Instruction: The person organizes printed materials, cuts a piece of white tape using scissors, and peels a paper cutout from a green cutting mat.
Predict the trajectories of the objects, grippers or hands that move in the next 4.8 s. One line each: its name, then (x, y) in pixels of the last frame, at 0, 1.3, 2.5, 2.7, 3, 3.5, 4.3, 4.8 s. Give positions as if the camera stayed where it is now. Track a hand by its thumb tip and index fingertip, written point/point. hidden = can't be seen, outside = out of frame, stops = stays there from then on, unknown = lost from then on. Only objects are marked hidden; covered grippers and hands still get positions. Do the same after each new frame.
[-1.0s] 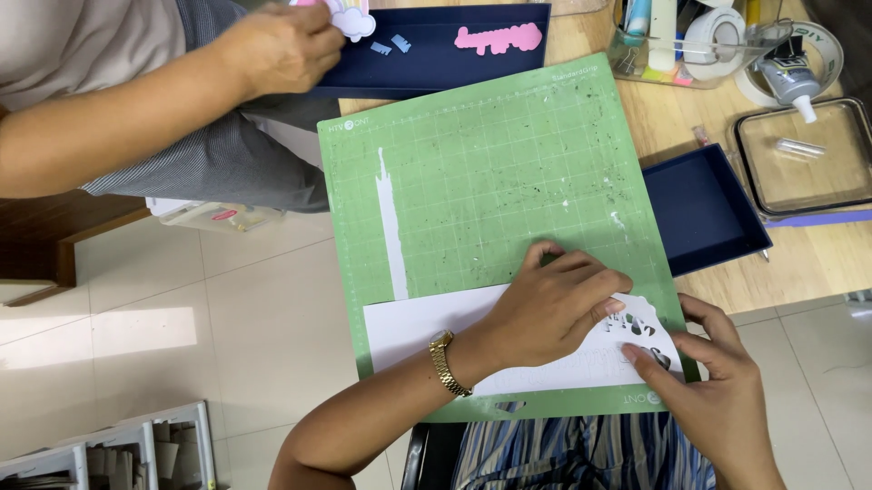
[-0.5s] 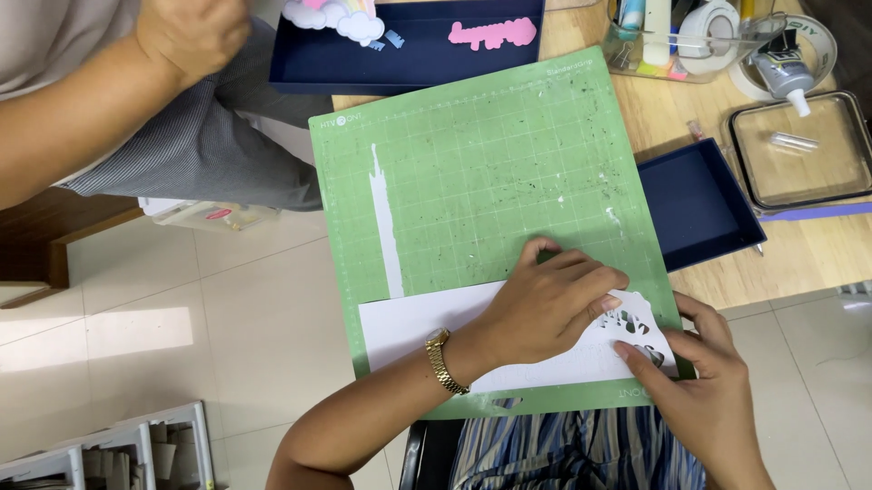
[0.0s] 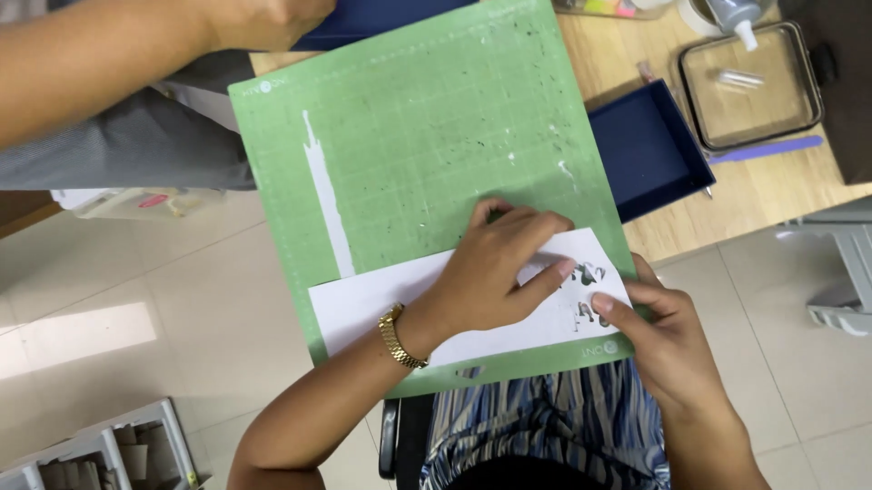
left hand: (570, 262)/(566, 243) (507, 301)/(531, 266) (513, 309)/(534, 267) (512, 297)/(523, 269) (511, 299)/(528, 263) (513, 295)/(514, 266) (508, 295)/(509, 232) (482, 252)/(502, 246)
right hand: (595, 299)/(583, 286) (598, 294)/(614, 292) (603, 293)/(595, 280) (607, 292)/(594, 275) (608, 293)/(590, 275) (600, 298)/(583, 286) (604, 316)/(588, 296) (602, 342)/(650, 259)

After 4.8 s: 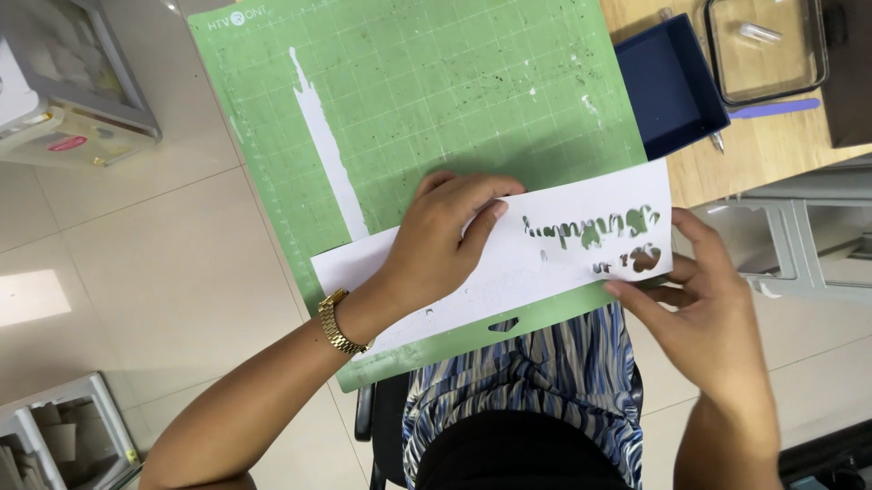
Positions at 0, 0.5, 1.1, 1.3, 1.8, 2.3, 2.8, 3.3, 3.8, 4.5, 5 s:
green cutting mat: (436, 152) (432, 151) (488, 267) (473, 301) (554, 390) (513, 357) (512, 344) (512, 337) (510, 337) (509, 329) (495, 331)
white paper sheet with cut-out lettering: (497, 259) (491, 262) (546, 350) (552, 400) (655, 418) (617, 363) (596, 335) (591, 338) (592, 340) (594, 340) (581, 332)
left hand: (497, 204)/(519, 198) (497, 208)/(515, 200) (500, 275)/(510, 262) (493, 352)/(495, 333) (570, 436)/(577, 424) (570, 397)/(580, 392) (549, 335)/(546, 330) (528, 318)/(528, 323) (579, 336)/(549, 313) (578, 332)/(556, 310) (557, 326)/(525, 283)
right hand: (613, 294)/(661, 210) (615, 284)/(663, 234) (664, 304)/(825, 267) (670, 290)/(740, 267) (666, 335)/(669, 286) (632, 293)/(623, 277) (635, 296)/(627, 296) (640, 314)/(643, 299) (629, 314)/(617, 316) (628, 304)/(625, 291) (619, 323)/(622, 312)

